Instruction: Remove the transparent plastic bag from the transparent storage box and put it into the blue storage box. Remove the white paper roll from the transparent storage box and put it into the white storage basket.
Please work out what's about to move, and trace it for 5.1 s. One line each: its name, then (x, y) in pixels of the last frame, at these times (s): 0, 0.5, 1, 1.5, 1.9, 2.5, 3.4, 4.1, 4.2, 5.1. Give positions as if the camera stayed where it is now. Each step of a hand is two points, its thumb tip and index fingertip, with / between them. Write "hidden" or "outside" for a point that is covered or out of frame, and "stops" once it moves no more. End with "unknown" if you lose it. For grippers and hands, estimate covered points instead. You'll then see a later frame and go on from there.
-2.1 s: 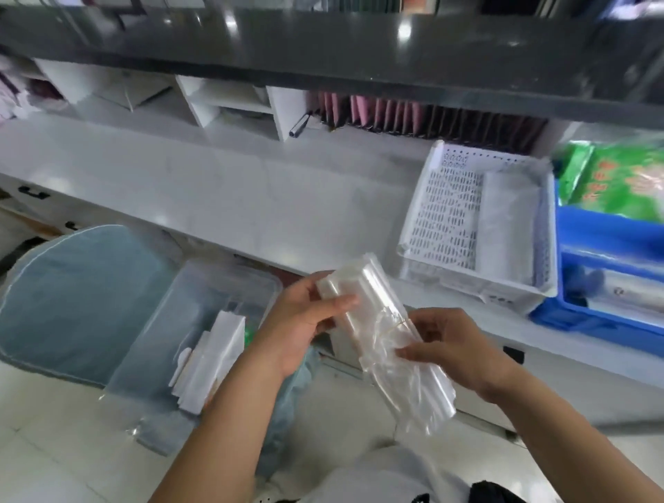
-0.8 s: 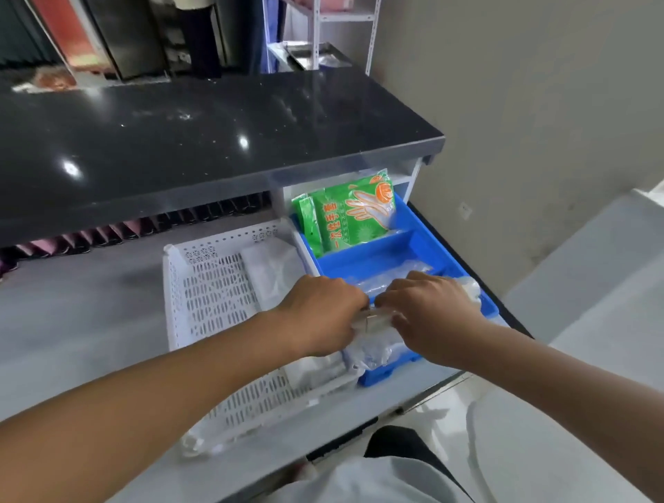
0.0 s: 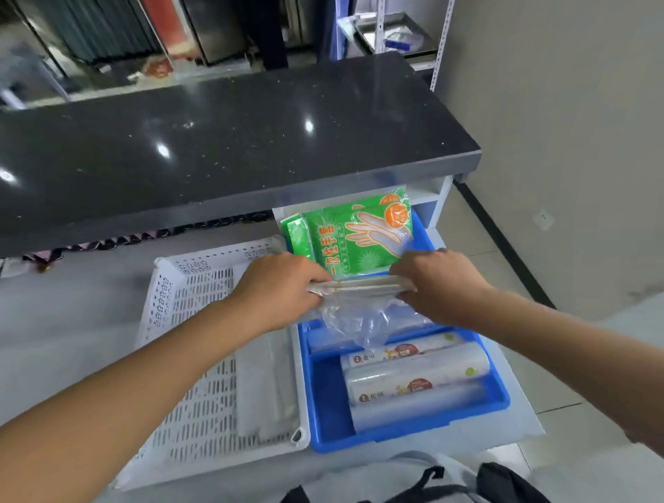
bundle of transparent plastic bags: (360, 303) (376, 315) (368, 299) (363, 304) stops
left hand: (325, 292)/(336, 279) (337, 308)/(348, 301) (347, 311)/(346, 284) (332, 337)/(311, 296) (266, 489)/(211, 444) outside outside outside outside outside
right hand: (396, 286)/(392, 274) (417, 301)/(406, 297) (391, 307)/(388, 278) (370, 327)/(370, 291) (307, 451)/(289, 402) outside outside outside outside outside

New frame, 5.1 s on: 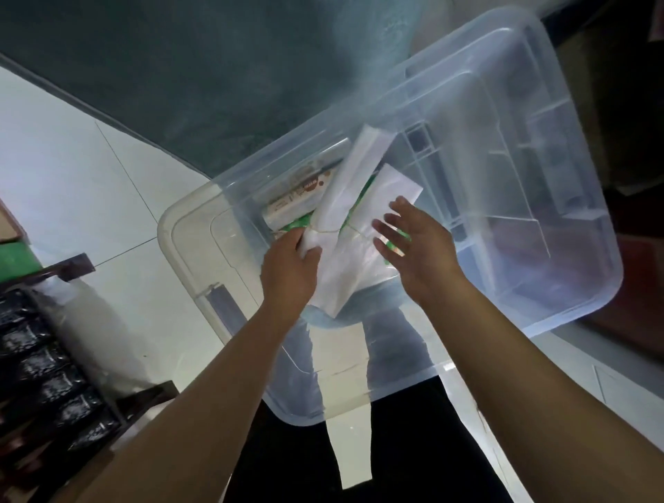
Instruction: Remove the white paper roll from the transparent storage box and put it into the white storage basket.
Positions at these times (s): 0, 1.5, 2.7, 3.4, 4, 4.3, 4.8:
narrow white banded roll: (337, 205) (69, 367) hidden outside outside outside outside
wide white banded roll: (363, 241) (496, 379) hidden outside outside outside hidden
left hand: (320, 244)/(309, 240) (94, 476)/outside unknown
right hand: (393, 203)/(387, 206) (509, 402)/(517, 352) unknown

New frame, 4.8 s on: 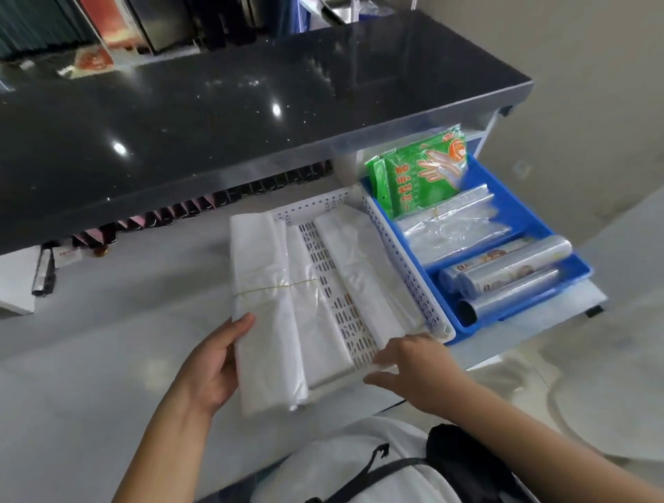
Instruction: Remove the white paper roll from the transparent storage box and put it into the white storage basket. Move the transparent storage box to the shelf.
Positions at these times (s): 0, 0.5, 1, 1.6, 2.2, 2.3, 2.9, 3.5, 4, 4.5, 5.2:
narrow white banded roll: (266, 306) (270, 310) (327, 299) (306, 300) stops
left hand: (253, 317)/(270, 310) (259, 324)/(271, 311) (279, 298)/(287, 288) (285, 333)/(276, 294) (283, 335)/(275, 295) (282, 335)/(273, 296) (247, 475)/(199, 455) outside outside outside outside
right hand: (361, 377)/(369, 359) (368, 336)/(366, 318) (339, 291)/(326, 273) (307, 299)/(313, 271) (310, 309)/(294, 288) (312, 310)/(296, 288) (293, 492)/(262, 421) outside outside outside outside

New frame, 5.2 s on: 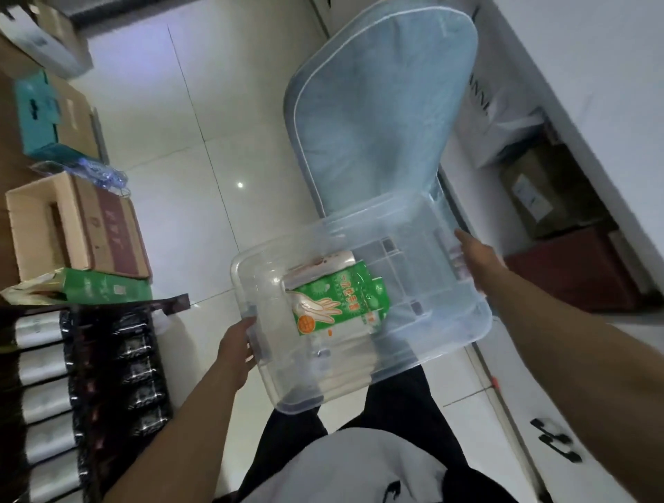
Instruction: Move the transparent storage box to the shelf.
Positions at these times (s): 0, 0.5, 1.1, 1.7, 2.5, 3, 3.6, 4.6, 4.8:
transparent storage box: (358, 299) (367, 416) outside outside outside outside outside outside outside
left hand: (257, 319)/(261, 323) (258, 348)/(259, 363) outside outside unknown
right hand: (452, 230)/(449, 249) (536, 488)/(504, 488) outside outside unknown

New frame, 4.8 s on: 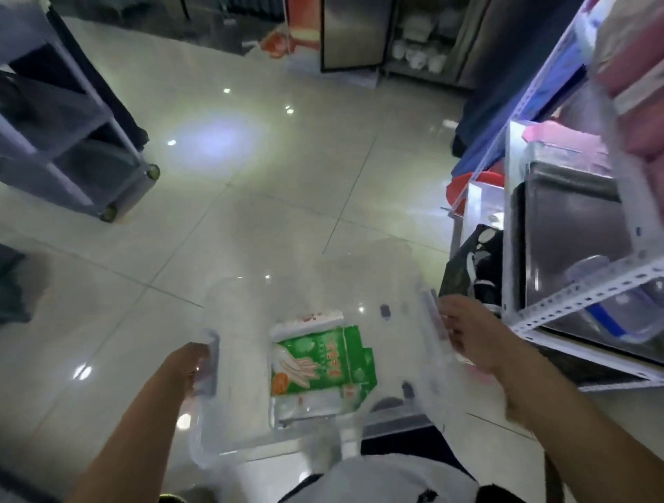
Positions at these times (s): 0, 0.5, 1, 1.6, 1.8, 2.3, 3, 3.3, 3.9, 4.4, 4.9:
transparent storage box: (324, 358) (327, 174) (333, 91) (396, 69) (410, 73) (419, 125) (399, 192) (407, 198) (402, 192) stops
transparent box lid: hidden (493, 210) (493, 210) (493, 210) (493, 210) (493, 210) (493, 210) (493, 210) (493, 210) (471, 204) (468, 172)
left hand: (209, 363)/(210, 362) (244, 178)/(246, 178) (283, 100)/(283, 104) (384, 61)/(381, 67) (402, 67)/(398, 75) (420, 126)/(416, 129) (414, 186)/(412, 187) (427, 192)/(422, 191) (449, 195)/(465, 190) (455, 192)/(457, 191) (464, 142)/(469, 138)
right hand: (437, 303)/(438, 310) (408, 160)/(403, 167) (405, 101)/(404, 102) (456, 108)/(437, 123) (461, 109)/(443, 127) (415, 161)/(411, 165) (394, 230)/(390, 236) (406, 242)/(401, 252) (401, 238)/(410, 247) (399, 235)/(408, 244) (438, 207)/(438, 223)

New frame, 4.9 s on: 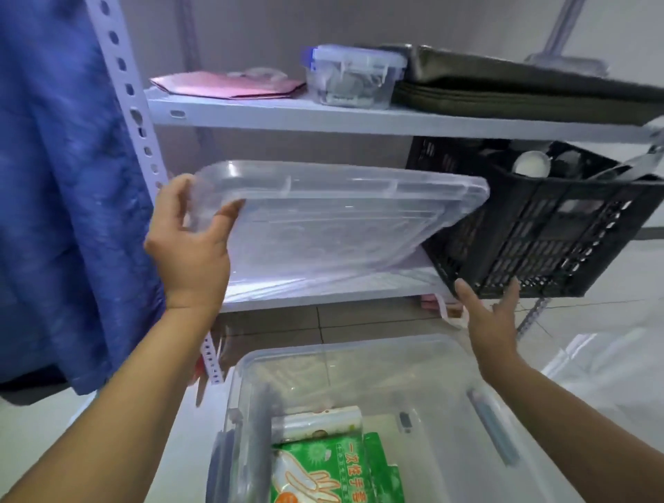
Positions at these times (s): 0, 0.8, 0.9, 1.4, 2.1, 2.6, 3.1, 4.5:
transparent storage box: (373, 436) (373, 436) (373, 436) (373, 436) (373, 436) (373, 436) (370, 488) (381, 245)
transparent box lid: (332, 220) (366, 461) (369, 467) (371, 468) (365, 469) (361, 469) (369, 469) (367, 171)
left hand: (239, 199)/(210, 189) (253, 361)/(245, 345) (252, 372)/(243, 351) (266, 417)/(250, 406) (231, 437)/(236, 421) (235, 434)/(239, 406) outside (264, 216)/(234, 177)
right hand: (455, 288)/(507, 276) (498, 419)/(508, 424) (501, 431)/(509, 434) (493, 445)/(487, 400) (499, 446)/(499, 425) (497, 444)/(501, 425) outside/(517, 482) (474, 207)/(479, 188)

